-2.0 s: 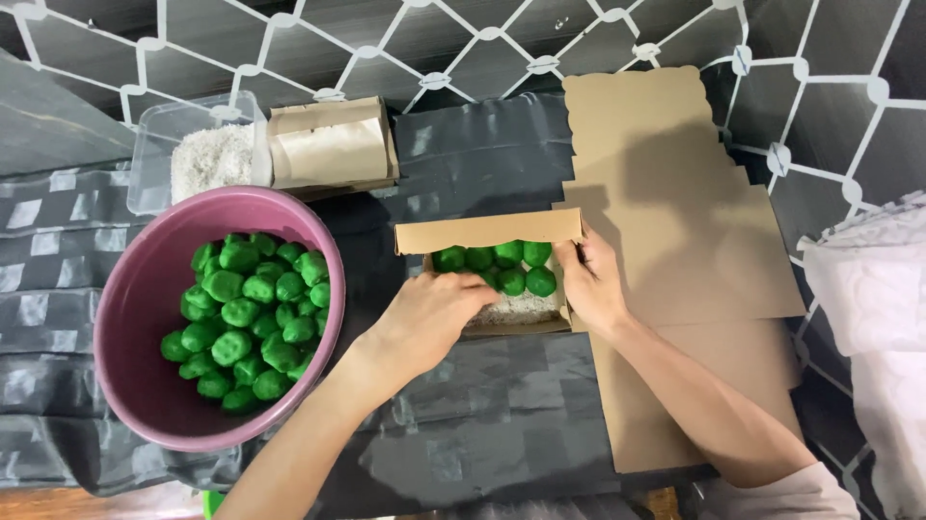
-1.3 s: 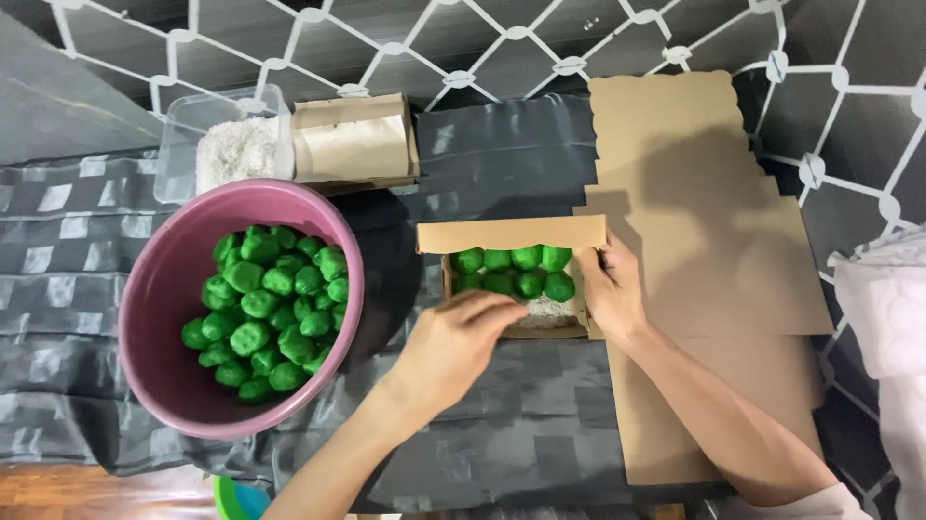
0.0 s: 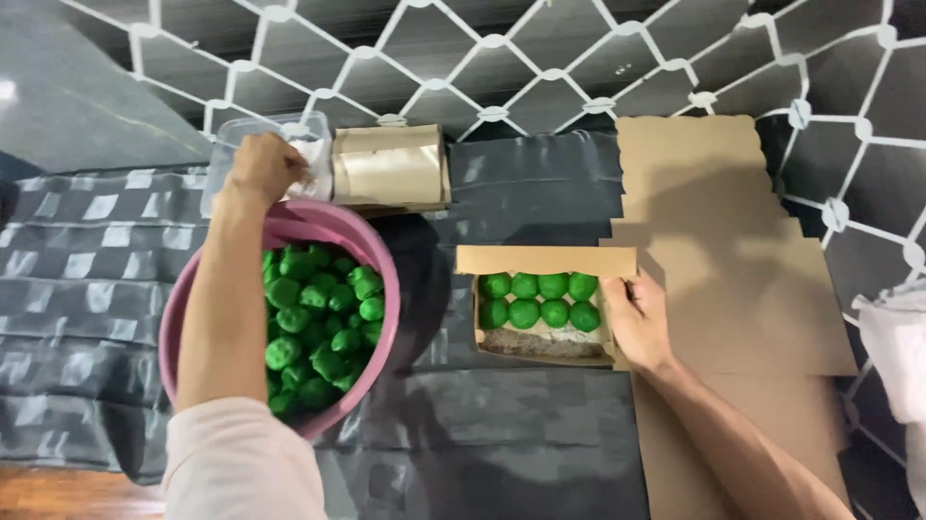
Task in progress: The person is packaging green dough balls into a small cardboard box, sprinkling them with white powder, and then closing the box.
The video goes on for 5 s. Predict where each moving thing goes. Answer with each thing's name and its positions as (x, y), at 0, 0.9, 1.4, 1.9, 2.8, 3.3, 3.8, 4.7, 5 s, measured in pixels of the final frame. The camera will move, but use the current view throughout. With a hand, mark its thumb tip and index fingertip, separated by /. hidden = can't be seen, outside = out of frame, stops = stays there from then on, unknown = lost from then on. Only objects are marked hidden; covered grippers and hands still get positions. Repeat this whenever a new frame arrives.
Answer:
left hand: (300, 169)/(304, 161) (270, 174)/(274, 166) (271, 160)/(278, 154) (266, 158)/(277, 151) (255, 158)/(263, 152) (221, 145)/(218, 134) (484, 341)/(497, 331) (519, 341)/(522, 356) (505, 348)/(517, 355)
right hand: (614, 274)/(596, 267) (612, 272)/(593, 259) (617, 277)/(609, 290) (610, 274)/(595, 291) (602, 271)/(603, 312) (609, 268)/(589, 262) (612, 271)/(592, 267) (609, 272)/(586, 269) (610, 272)/(584, 269)

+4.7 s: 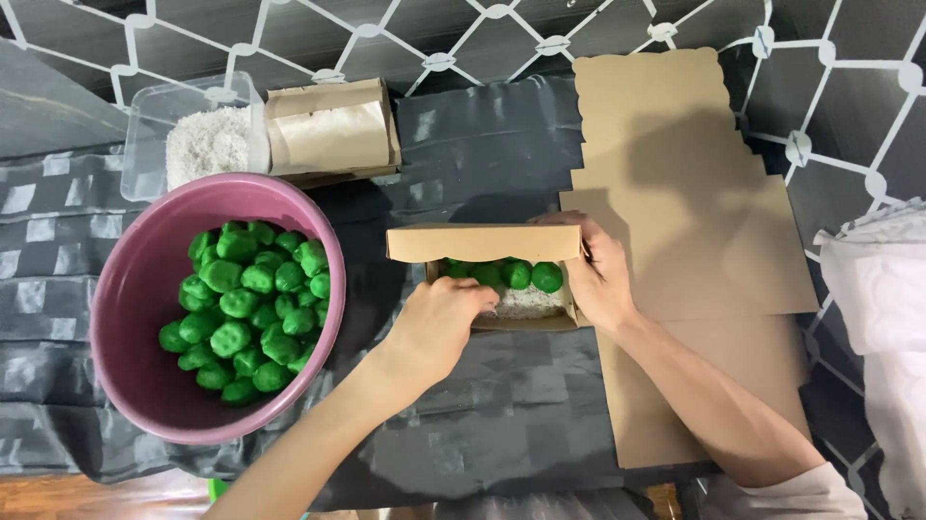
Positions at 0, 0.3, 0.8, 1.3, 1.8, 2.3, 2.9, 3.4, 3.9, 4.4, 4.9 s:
left hand: (480, 306)/(484, 321) (466, 314)/(478, 320) (438, 314)/(463, 319) (426, 312)/(452, 331) (442, 310)/(461, 327) (463, 300)/(476, 318) (460, 307)/(472, 318) (459, 305)/(472, 314) (473, 306)/(484, 314) (495, 301)/(500, 309) (494, 286)/(509, 285)

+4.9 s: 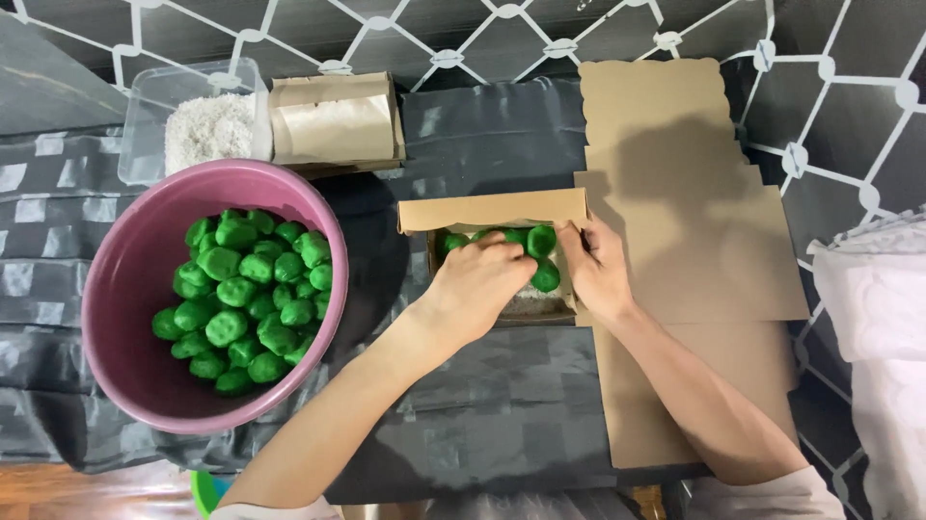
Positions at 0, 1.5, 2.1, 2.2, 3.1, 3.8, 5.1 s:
small cardboard box of green dough balls: (499, 260) (502, 246) (503, 243) stops
left hand: (496, 283)/(513, 283) (446, 286)/(474, 275) (459, 294)/(483, 292) (446, 297)/(475, 299) (442, 305)/(471, 310) (493, 290)/(508, 299) (529, 310)/(554, 289)
right hand: (567, 221)/(549, 233) (573, 296)/(534, 279) (571, 258)/(559, 273) (574, 257)/(556, 270) (587, 248)/(565, 258) (590, 239)/(562, 249) (588, 224)/(590, 201)

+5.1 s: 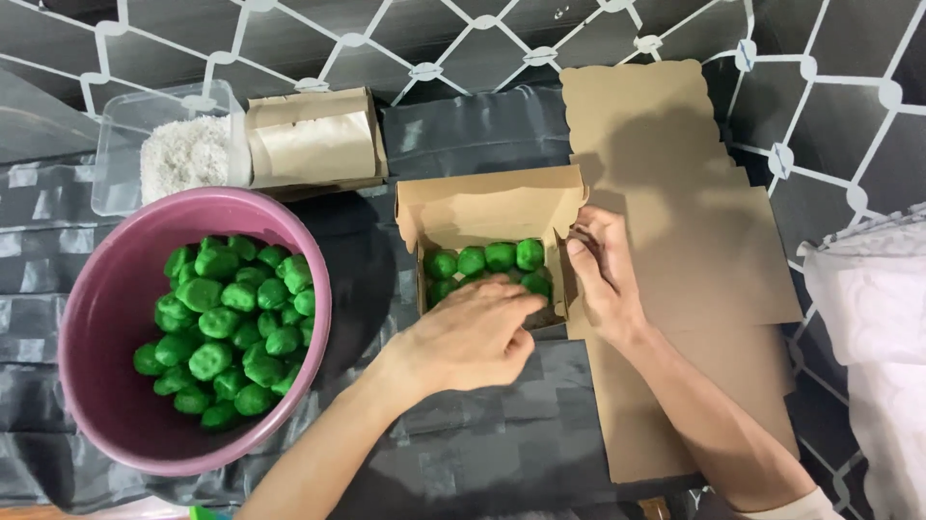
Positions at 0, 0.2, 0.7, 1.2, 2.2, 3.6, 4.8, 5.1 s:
small cardboard box of green dough balls: (489, 260) (489, 264) (491, 263) (489, 263) (483, 299) (485, 306) (488, 269) (489, 269)
left hand: (516, 335)/(542, 308) (514, 354)/(537, 340) (440, 315)/(467, 307) (436, 339)/(443, 346) (437, 339)/(459, 334) (487, 368)/(465, 345) (437, 304)/(461, 309) (435, 304)/(459, 311)
right hand: (573, 242)/(573, 218) (575, 243)/(564, 225) (582, 242)/(567, 231) (543, 267)/(548, 226) (546, 261)/(538, 243) (558, 268)/(545, 251) (517, 320)/(535, 228) (524, 307)/(542, 218)

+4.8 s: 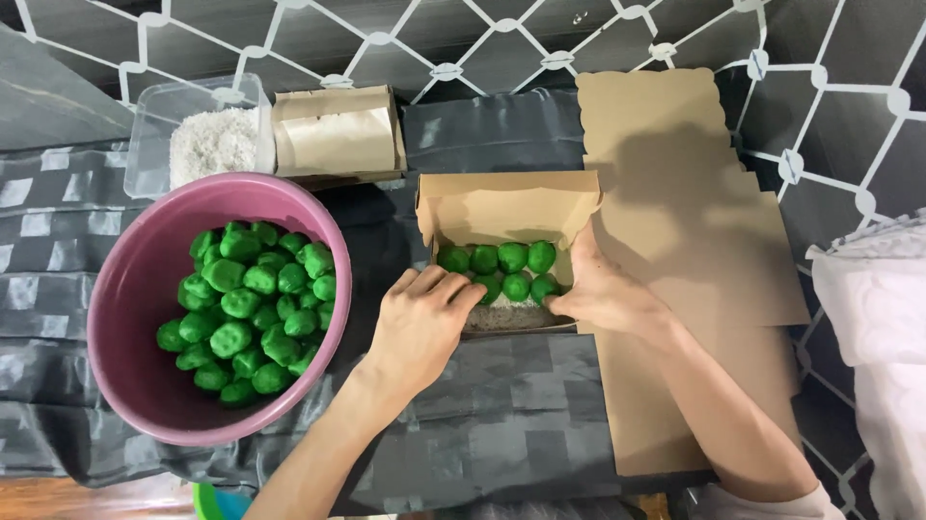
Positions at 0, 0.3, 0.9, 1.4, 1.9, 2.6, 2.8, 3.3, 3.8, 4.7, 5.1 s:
left hand: (454, 290)/(477, 295) (452, 290)/(475, 297) (476, 319)/(494, 325) (217, 122)/(223, 102) (233, 140)/(238, 134) (238, 155)/(234, 141) (225, 142)/(232, 135) (230, 156)/(234, 145) (203, 127)/(212, 120) (202, 138)/(213, 134) (200, 130)/(208, 133)
right hand: (531, 307)/(551, 219) (539, 296)/(557, 211) (574, 267)/(591, 201) (593, 239)/(580, 228) (578, 230)/(570, 216) (574, 233)/(565, 219) (577, 233)/(568, 221) (576, 236)/(574, 210) (577, 237)/(568, 218) (535, 230)/(537, 215) (539, 216)/(543, 214)

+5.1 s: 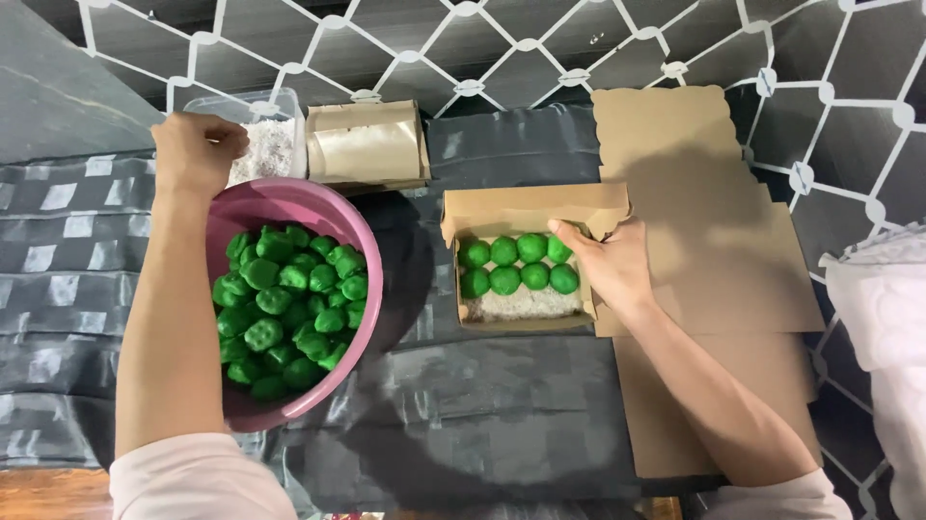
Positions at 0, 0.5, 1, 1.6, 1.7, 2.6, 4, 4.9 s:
small cardboard box of green dough balls: (527, 257) (526, 243) (527, 244) (518, 258) (517, 261) (519, 274) stops
left hand: (235, 140)/(242, 143) (238, 132)/(234, 127) (294, 145)/(301, 134) (497, 282)/(502, 289) (497, 292)/(501, 299) (443, 317)/(472, 329) (458, 304)/(471, 316) (451, 314)/(470, 330)
right hand: (555, 222)/(558, 220) (557, 213)/(558, 208) (555, 218)/(557, 197) (549, 232)/(555, 221) (548, 230)/(552, 220) (554, 233)/(556, 243) stops

